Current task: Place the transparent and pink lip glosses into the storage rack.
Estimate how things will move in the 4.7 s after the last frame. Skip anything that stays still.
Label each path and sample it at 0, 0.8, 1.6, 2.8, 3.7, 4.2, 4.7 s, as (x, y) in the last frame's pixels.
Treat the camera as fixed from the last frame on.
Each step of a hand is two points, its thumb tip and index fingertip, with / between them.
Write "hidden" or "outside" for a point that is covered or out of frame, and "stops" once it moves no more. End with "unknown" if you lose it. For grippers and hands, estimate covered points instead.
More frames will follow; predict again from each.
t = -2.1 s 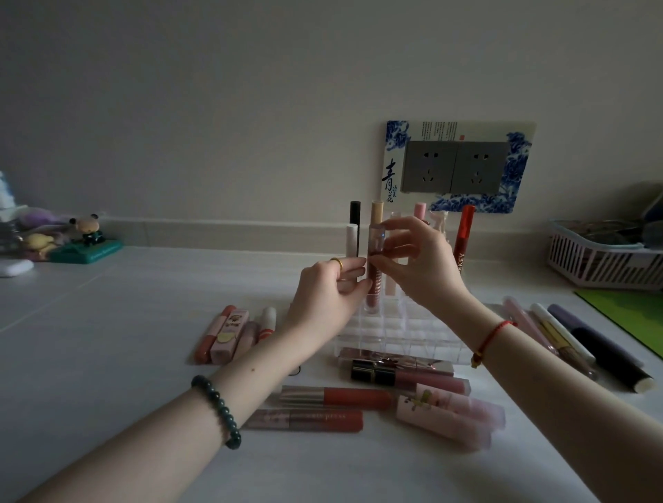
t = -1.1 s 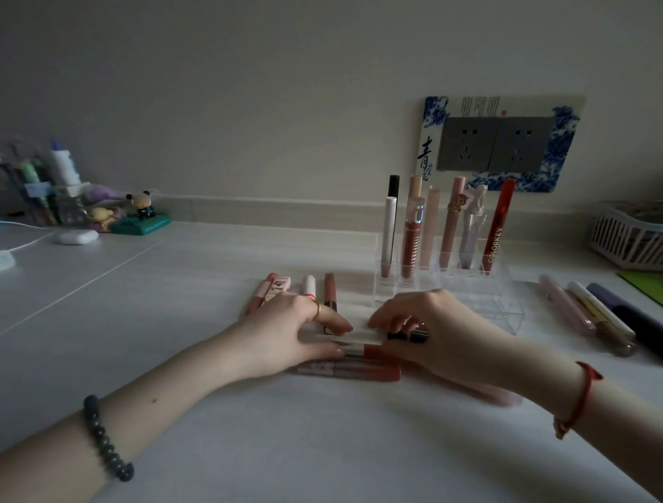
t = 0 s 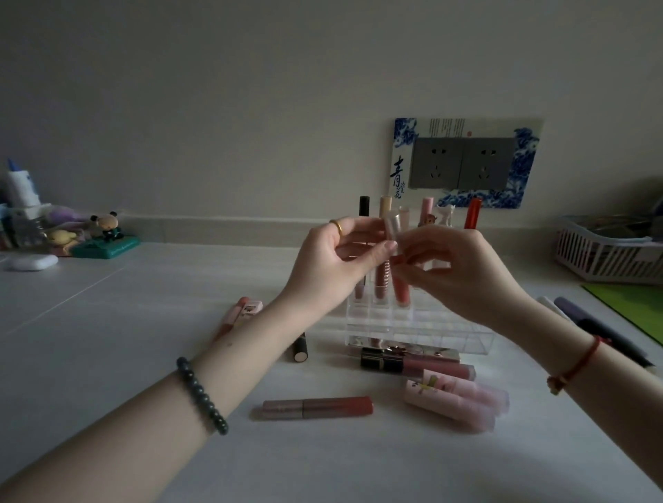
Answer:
orange-red lip gloss with silver cap: (398, 259) (408, 248) (405, 267) stops
mauve-pink lip gloss with black and gold cap: (417, 366) (417, 366) (417, 366) (417, 366) (412, 358) (440, 259) (444, 239)
left hand: (398, 247)/(393, 224) (403, 271)/(405, 244) (404, 287)/(400, 257) (384, 357)/(381, 337) (387, 351)/(383, 330) (410, 244)/(414, 227) (430, 252)/(444, 227)
right hand: (394, 272)/(386, 251) (403, 252)/(402, 232) (401, 271)/(401, 250) (381, 353)/(362, 330) (377, 356)/(366, 339) (429, 245)/(422, 227) (436, 223)/(437, 211)

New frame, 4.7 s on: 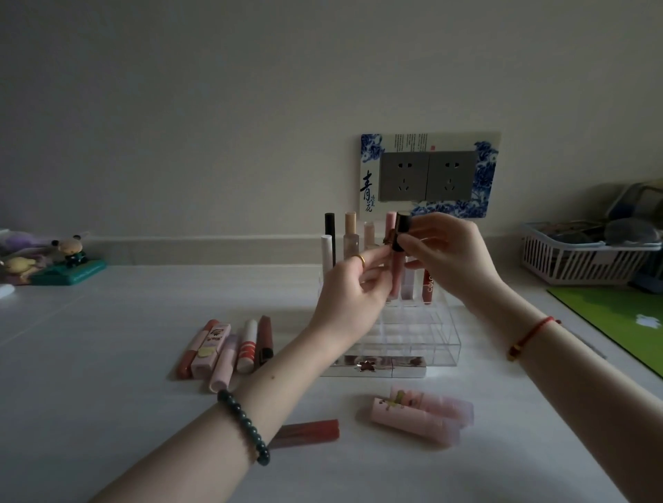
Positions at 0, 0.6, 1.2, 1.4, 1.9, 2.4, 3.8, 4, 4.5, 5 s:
mauve-pink lip gloss with black and gold cap: (398, 257) (395, 267) (394, 278) stops
dusty-rose lip gloss with black and gold cap: (265, 340) (265, 340) (265, 340) (265, 340) (265, 340) (265, 340) (318, 254) (365, 243) (428, 234) (421, 260)
left hand: (392, 267)/(404, 242) (387, 289)/(400, 258) (390, 297)/(397, 270) (395, 294)/(395, 266) (367, 275)/(381, 275) (271, 282)/(278, 296) (300, 253)/(325, 275) (342, 266)/(364, 276) (410, 269)/(426, 265) (426, 284)/(430, 248)
right hand: (398, 238)/(398, 227) (393, 252)/(394, 239) (391, 263)/(394, 251) (392, 265)/(394, 251) (393, 236)/(397, 217) (267, 355)/(260, 336) (327, 228)/(319, 211) (375, 192)/(369, 182) (421, 233)/(426, 173) (419, 255)/(421, 213)

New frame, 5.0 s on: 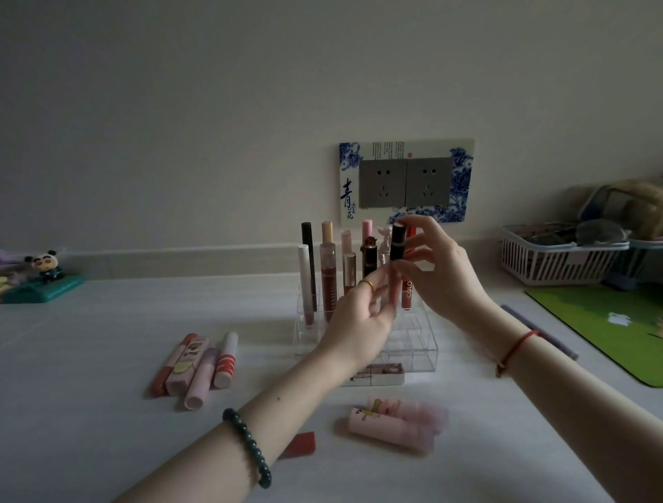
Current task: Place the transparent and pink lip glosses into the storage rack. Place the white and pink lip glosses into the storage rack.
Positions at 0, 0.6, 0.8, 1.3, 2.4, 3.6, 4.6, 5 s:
dusty-rose lip gloss with black and gold cap: (396, 267) (389, 284) stops
slim white lip gloss tube: (496, 326) (496, 326) (496, 326) hidden hidden (479, 259) (413, 287) (413, 289)
left hand: (401, 291)/(405, 254) (399, 309)/(400, 275) (400, 307)/(401, 273) (400, 309)/(398, 274) (540, 361)/(502, 308) (485, 307)/(485, 269) (409, 325)/(412, 272) (411, 324)/(412, 273)
right hand: (395, 262)/(395, 220) (387, 282)/(386, 241) (388, 285)/(388, 241) (391, 280)/(392, 242) (494, 302)/(481, 291) (471, 242)/(465, 208) (409, 275)/(410, 250) (407, 281)/(409, 251)

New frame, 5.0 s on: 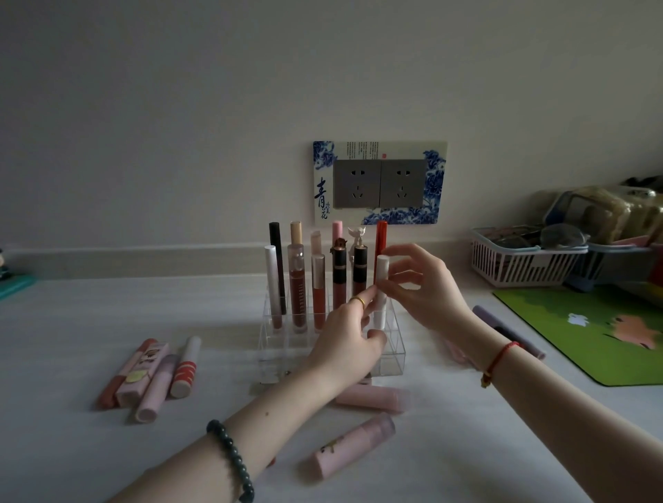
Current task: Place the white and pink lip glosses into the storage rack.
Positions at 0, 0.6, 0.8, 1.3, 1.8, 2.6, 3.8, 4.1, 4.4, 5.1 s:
slim translucent pale pink lip gloss: (456, 351) (456, 351) (456, 341) (457, 320) (458, 299) (248, 259) (241, 314) (205, 338) stops
red gradient lip gloss with silver cap: (212, 466) (212, 466) (212, 466) (212, 466) (212, 466) (212, 466) (212, 466) (212, 466) (212, 466) (235, 407)
left hand: (380, 328)/(381, 276) (433, 316)/(434, 271) (472, 345)/(455, 293) (469, 352)/(435, 330) (476, 332)/(461, 287) (289, 285)/(281, 268) (277, 303)/(270, 293) (249, 321)/(249, 304) (213, 459)/(224, 405) (208, 408)/(207, 390)
right hand: (377, 284)/(379, 253) (423, 259)/(421, 238) (431, 283)/(425, 265) (430, 304)/(423, 296) (441, 274)/(438, 244) (272, 256)/(270, 203) (279, 275)/(280, 234) (283, 303)/(271, 266) (237, 429)/(213, 385) (233, 411)/(209, 388)

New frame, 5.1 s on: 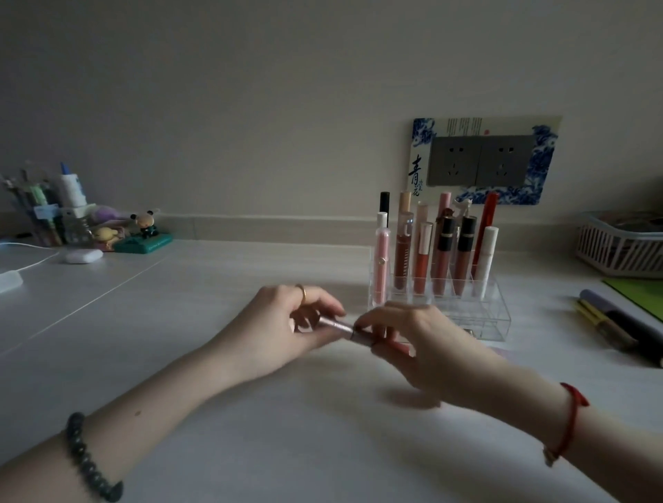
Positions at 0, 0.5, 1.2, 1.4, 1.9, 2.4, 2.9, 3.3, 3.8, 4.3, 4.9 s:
red gradient lip gloss with silver cap: (365, 337) (401, 245) (401, 269) (401, 273) stops
square mirrored silver lip gloss with ornament: (420, 333) (420, 333) (420, 333) (420, 333) (420, 333) (420, 333) (422, 330) (421, 333) (414, 340) (420, 274) (432, 246)
left hand: (347, 333)/(347, 319) (407, 241)/(400, 225) (395, 282)/(399, 258) (396, 287)/(397, 262) (393, 290)/(393, 266) (391, 294)/(393, 284) (395, 325)/(389, 313) (390, 330)/(387, 321) (391, 341)/(397, 317) (400, 287)/(399, 251) (417, 267)/(431, 235)
right hand: (364, 340)/(343, 320) (401, 259)/(394, 244) (399, 277)/(398, 257) (398, 280)/(397, 258) (394, 284)/(395, 262) (416, 280)/(410, 257) (413, 336)/(399, 315) (409, 338)/(393, 313) (401, 341)/(386, 311) (419, 287)/(410, 274) (428, 238)/(439, 224)

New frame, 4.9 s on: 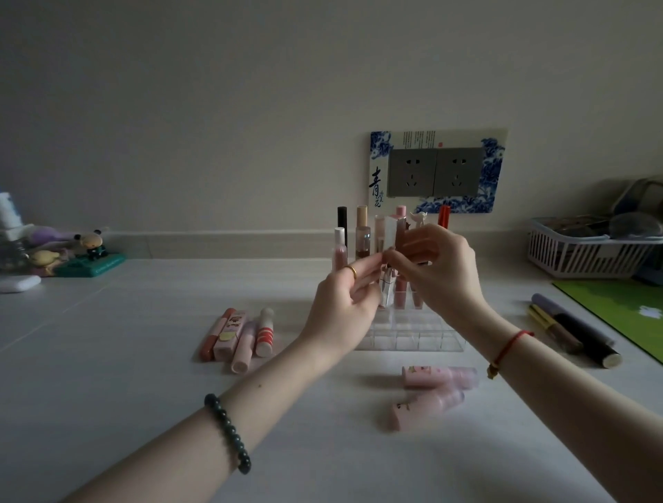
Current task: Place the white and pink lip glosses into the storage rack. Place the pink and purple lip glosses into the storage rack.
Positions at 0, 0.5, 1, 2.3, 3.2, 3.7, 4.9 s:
square mirrored silver lip gloss with ornament: (388, 261) (387, 279) (384, 283) stops
coral-pink lip gloss tube: (215, 334) (215, 334) (215, 334) (215, 334) (220, 290) (356, 255) (406, 288)
left hand: (374, 283)/(386, 250) (372, 304)/(375, 266) (376, 306)/(372, 271) (218, 349)/(207, 288) (232, 337)/(218, 271) (360, 293)/(359, 245) (412, 310)/(415, 279)
right hand: (384, 253)/(394, 239) (377, 274)/(393, 255) (377, 283)/(387, 263) (237, 294)/(235, 282) (221, 272)/(222, 242) (354, 247)/(353, 210) (403, 290)/(403, 260)

